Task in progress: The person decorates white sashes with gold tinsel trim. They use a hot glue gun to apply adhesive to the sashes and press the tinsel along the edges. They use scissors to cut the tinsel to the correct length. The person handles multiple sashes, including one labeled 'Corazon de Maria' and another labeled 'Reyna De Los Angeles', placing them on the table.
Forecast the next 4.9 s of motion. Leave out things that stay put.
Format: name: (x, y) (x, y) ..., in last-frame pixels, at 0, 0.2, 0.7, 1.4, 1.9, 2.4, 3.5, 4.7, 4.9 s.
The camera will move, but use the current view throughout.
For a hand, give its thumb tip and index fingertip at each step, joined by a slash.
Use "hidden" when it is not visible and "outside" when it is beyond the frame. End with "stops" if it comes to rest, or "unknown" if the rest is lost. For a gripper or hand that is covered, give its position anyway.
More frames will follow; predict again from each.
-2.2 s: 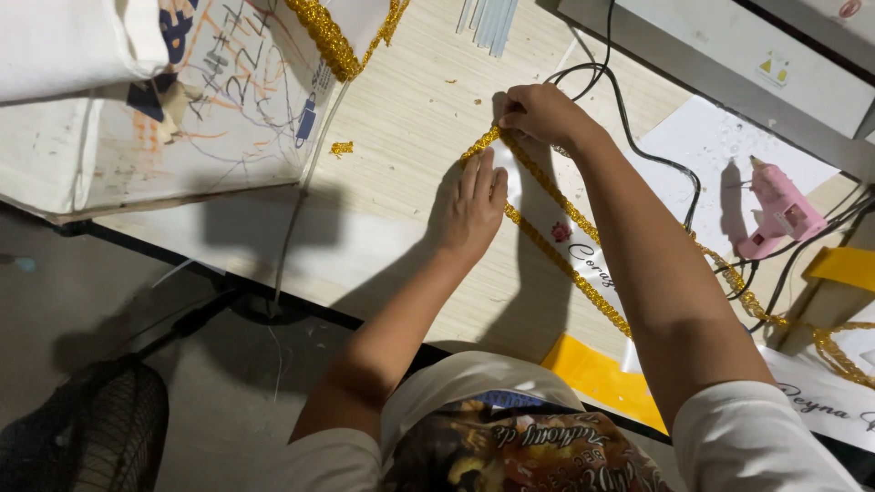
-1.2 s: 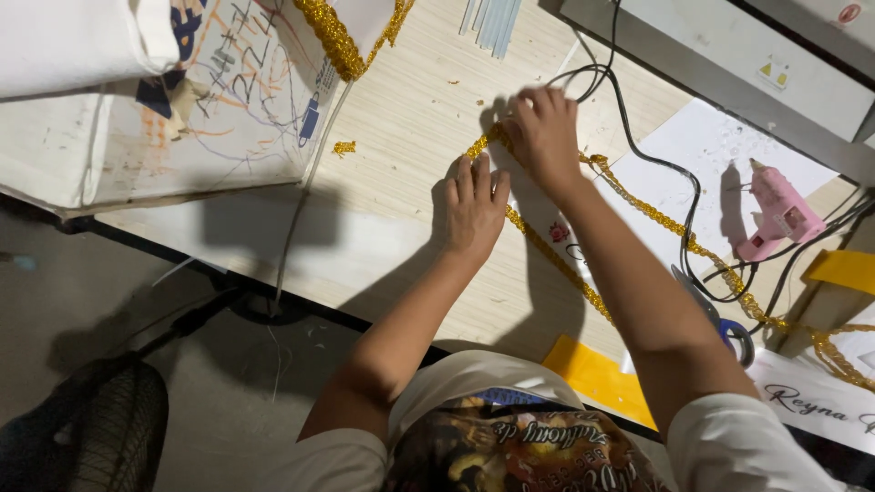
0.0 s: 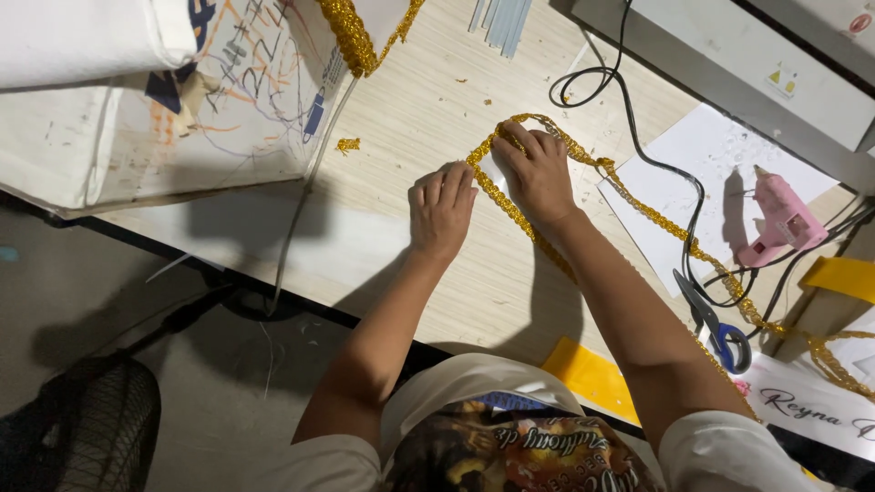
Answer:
left hand: (476, 191)/(469, 168) (477, 191)/(468, 169) (483, 193)/(478, 168) (462, 180)/(465, 163) (465, 182)/(472, 161) (464, 184)/(471, 163) (464, 180)/(464, 166) (470, 189)/(479, 166) (465, 184)/(464, 153)
right hand: (502, 159)/(496, 140) (500, 158)/(496, 138) (502, 158)/(497, 139) (500, 162)/(489, 148) (502, 160)/(491, 145) (505, 158)/(498, 134) (511, 141)/(505, 128) (500, 131)/(511, 109) (505, 129)/(507, 121)

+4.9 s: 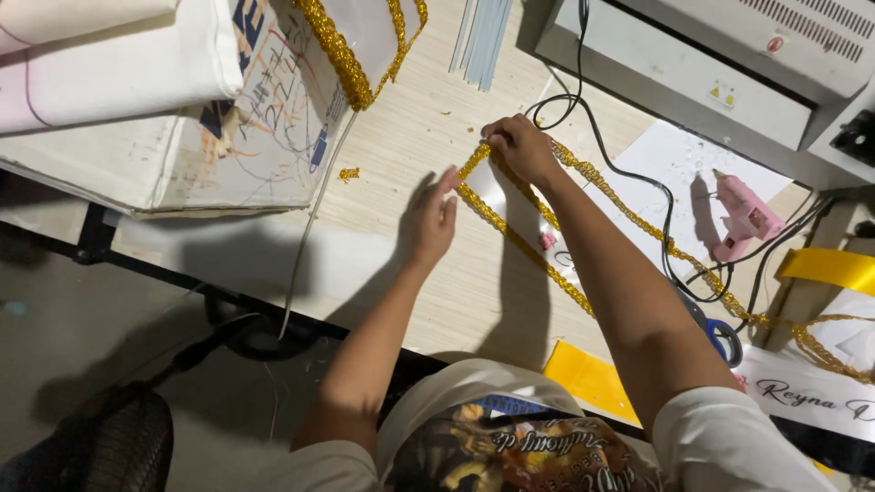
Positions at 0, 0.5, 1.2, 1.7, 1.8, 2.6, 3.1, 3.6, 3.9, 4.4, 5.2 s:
white 'Corazon de Maria' sash with gold edging: (567, 269) (574, 276) (585, 287) (583, 287) (584, 288) (591, 282) (623, 284) (645, 295) (628, 287) stops
long gold tinsel strand: (640, 221) (660, 240) (720, 290) (707, 276) (708, 276) (734, 291) (757, 258) (820, 293) (778, 268) (734, 259) (743, 259)
blue-handled scissors: (711, 328) (711, 328) (711, 328) (711, 328) (711, 328) (711, 328) (711, 328) (765, 343) (761, 341) (695, 289) (672, 217)
left hand: (455, 197)/(452, 167) (444, 173)/(431, 140) (499, 146)/(491, 135) (487, 137)/(489, 136) (479, 140)/(488, 139) (508, 155)/(514, 142) (530, 159)/(540, 153) (585, 159)/(597, 158) (549, 143)/(567, 137) (573, 153)/(597, 135) (580, 150)/(611, 111)
right hand: (489, 144)/(490, 136) (498, 148)/(499, 139) (562, 131)/(566, 103) (552, 131)/(559, 104) (551, 129)/(557, 103) (570, 144)/(578, 119) (746, 314)/(738, 314) (690, 361)/(718, 342) (711, 376)/(721, 360) (632, 340)/(620, 289) (618, 292)/(596, 240)

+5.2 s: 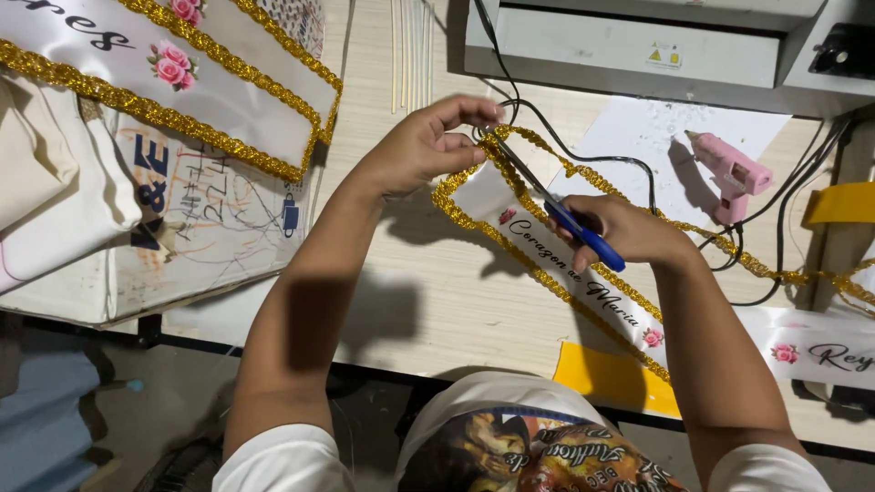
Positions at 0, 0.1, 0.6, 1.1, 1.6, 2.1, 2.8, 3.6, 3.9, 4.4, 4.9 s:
white 'Corazon de Maria' sash with gold edging: (574, 275) (575, 274) (574, 282) (562, 288) (558, 291) (555, 291) (569, 281) (581, 283) (591, 278) (580, 284) (580, 273)
long gold tinsel strand: (663, 221) (664, 223) (665, 223) (660, 221) (658, 221) (658, 224) (694, 230) stops
blue-handled scissors: (554, 205) (552, 203) (547, 199) (544, 196) (541, 196) (539, 195) (584, 216) (622, 197) (655, 224) stops
left hand: (482, 158)/(500, 113) (484, 157)/(500, 107) (494, 157)/(513, 125) (497, 158)/(514, 124) (500, 164)/(518, 133) (502, 168)/(521, 140) (482, 162)/(496, 124) (520, 163)/(538, 137) (556, 183)/(580, 136) (491, 169)/(495, 161) (476, 163)/(477, 164)
right hand: (574, 279)/(552, 231) (572, 277)/(550, 229) (562, 273)/(540, 224) (569, 265)/(539, 230) (573, 269)/(534, 231) (566, 266)/(536, 232) (558, 262)/(564, 211) (599, 232)/(631, 203) (579, 189)/(579, 172) (561, 156)/(553, 162) (535, 147)/(529, 151)

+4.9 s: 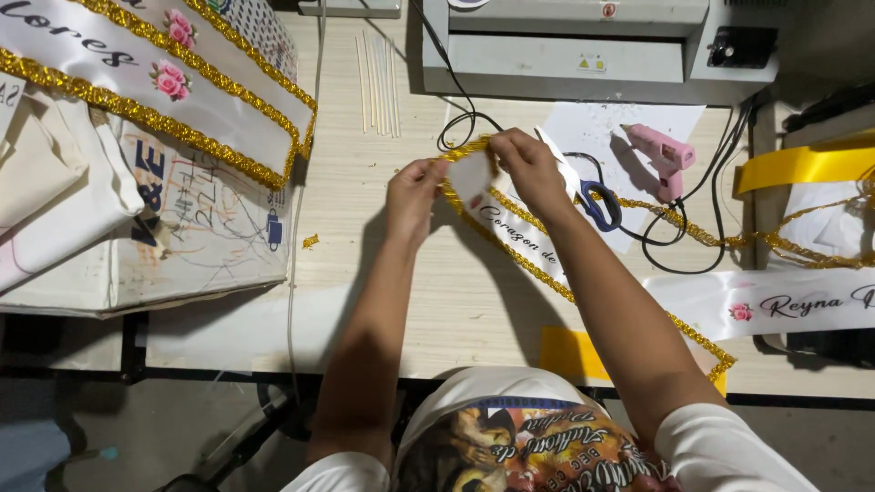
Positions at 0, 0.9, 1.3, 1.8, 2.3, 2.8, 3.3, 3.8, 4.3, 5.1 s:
white 'Corazon de Maria' sash with gold edging: (550, 258) (508, 259) (502, 254) (509, 258) (511, 250) (502, 244) (502, 244) (498, 245) (497, 241) (513, 248)
pink hot glue gun: (663, 157) (663, 157) (663, 157) (663, 157) (663, 157) (663, 157) (663, 157) (663, 157) (663, 157) (657, 128)
left hand: (443, 166)/(444, 168) (320, 148)/(317, 142) (317, 160)/(317, 154) (351, 173)/(337, 165) (450, 215)/(460, 193) (454, 209)/(462, 192) (451, 204)/(461, 190) (457, 202)/(462, 189) (456, 200)/(460, 194) (457, 204)/(465, 196)
right hand: (494, 144)/(489, 149) (631, 263)/(631, 256) (587, 230)/(579, 211) (486, 218)/(480, 193) (477, 224)/(471, 200) (496, 228)/(476, 200) (490, 222)/(479, 208) (474, 202)/(476, 194) (477, 220)/(469, 203) (655, 153)/(668, 135)

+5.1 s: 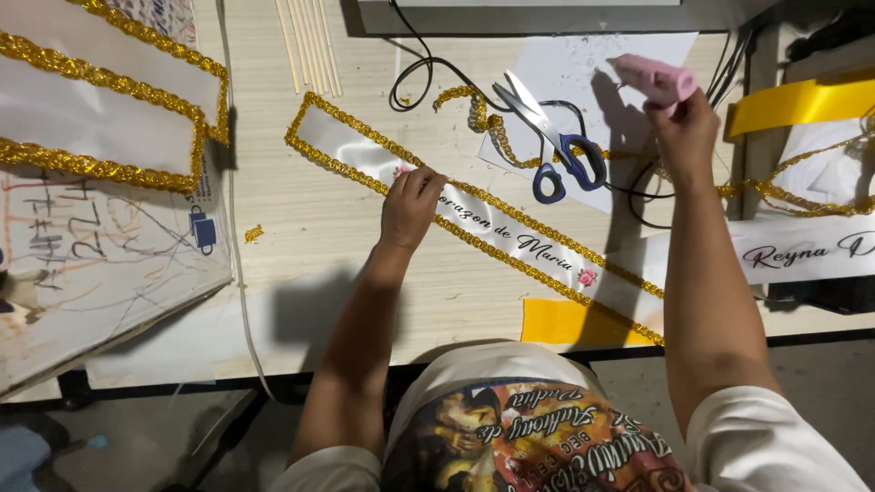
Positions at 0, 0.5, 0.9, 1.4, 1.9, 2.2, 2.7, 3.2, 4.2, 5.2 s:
pink hot glue gun: (656, 82) (663, 94) (521, 147) (483, 150) (477, 150) (479, 150) (483, 150) (495, 160) (658, 99) (658, 99)
left hand: (435, 185)/(443, 177) (431, 186)/(439, 178) (434, 186)/(439, 179) (434, 186)/(437, 179) (433, 186)/(437, 178) (433, 186)/(437, 178) (432, 186)/(437, 178) (432, 185)/(440, 176) (427, 181)/(434, 169) (429, 176)/(427, 164)
right hand: (652, 107)/(666, 85) (660, 119)/(678, 104) (538, 165)/(535, 156) (498, 162)/(504, 157) (493, 162)/(498, 153) (494, 164)/(500, 154) (496, 164)/(505, 156) (514, 175)/(514, 160) (537, 217)/(546, 187) (455, 212)/(451, 177)

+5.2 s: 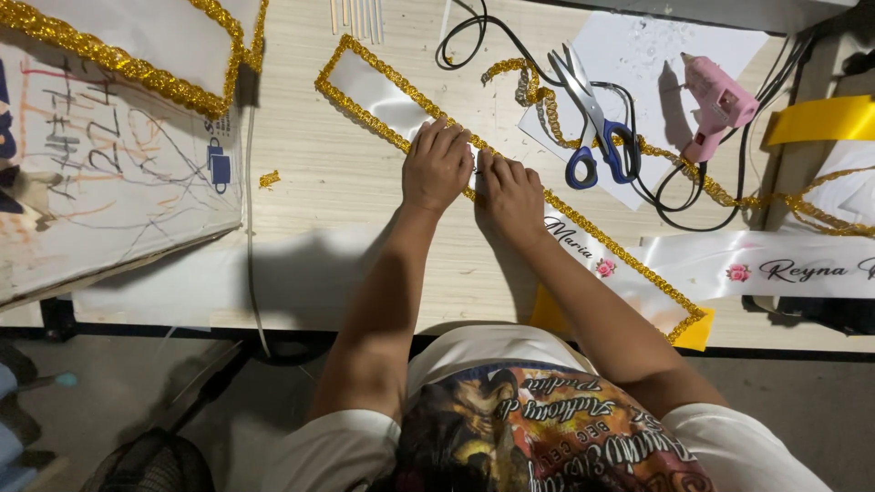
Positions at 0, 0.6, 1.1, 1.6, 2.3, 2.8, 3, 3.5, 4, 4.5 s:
white 'Corazon de Maria' sash with gold edging: (517, 208) (519, 206) (519, 205) (518, 204) (526, 205) (520, 200) (523, 202) (530, 202) (538, 205) (539, 213)
left hand: (465, 145)/(466, 131) (464, 143)/(464, 131) (461, 143)/(462, 128) (455, 145)/(459, 128) (417, 109)/(403, 76) (477, 116)/(454, 70) (478, 116)/(455, 72) (477, 114)/(452, 70) (451, 98)/(437, 79) (444, 98)/(448, 82)
right hand: (483, 188)/(486, 149) (499, 185)/(500, 152) (494, 182)/(493, 156) (510, 172)/(504, 150) (538, 185)/(536, 174) (486, 147)/(487, 135) (490, 146)/(486, 133) (505, 138)/(505, 137) (682, 152)/(670, 168) (636, 135)/(627, 129)

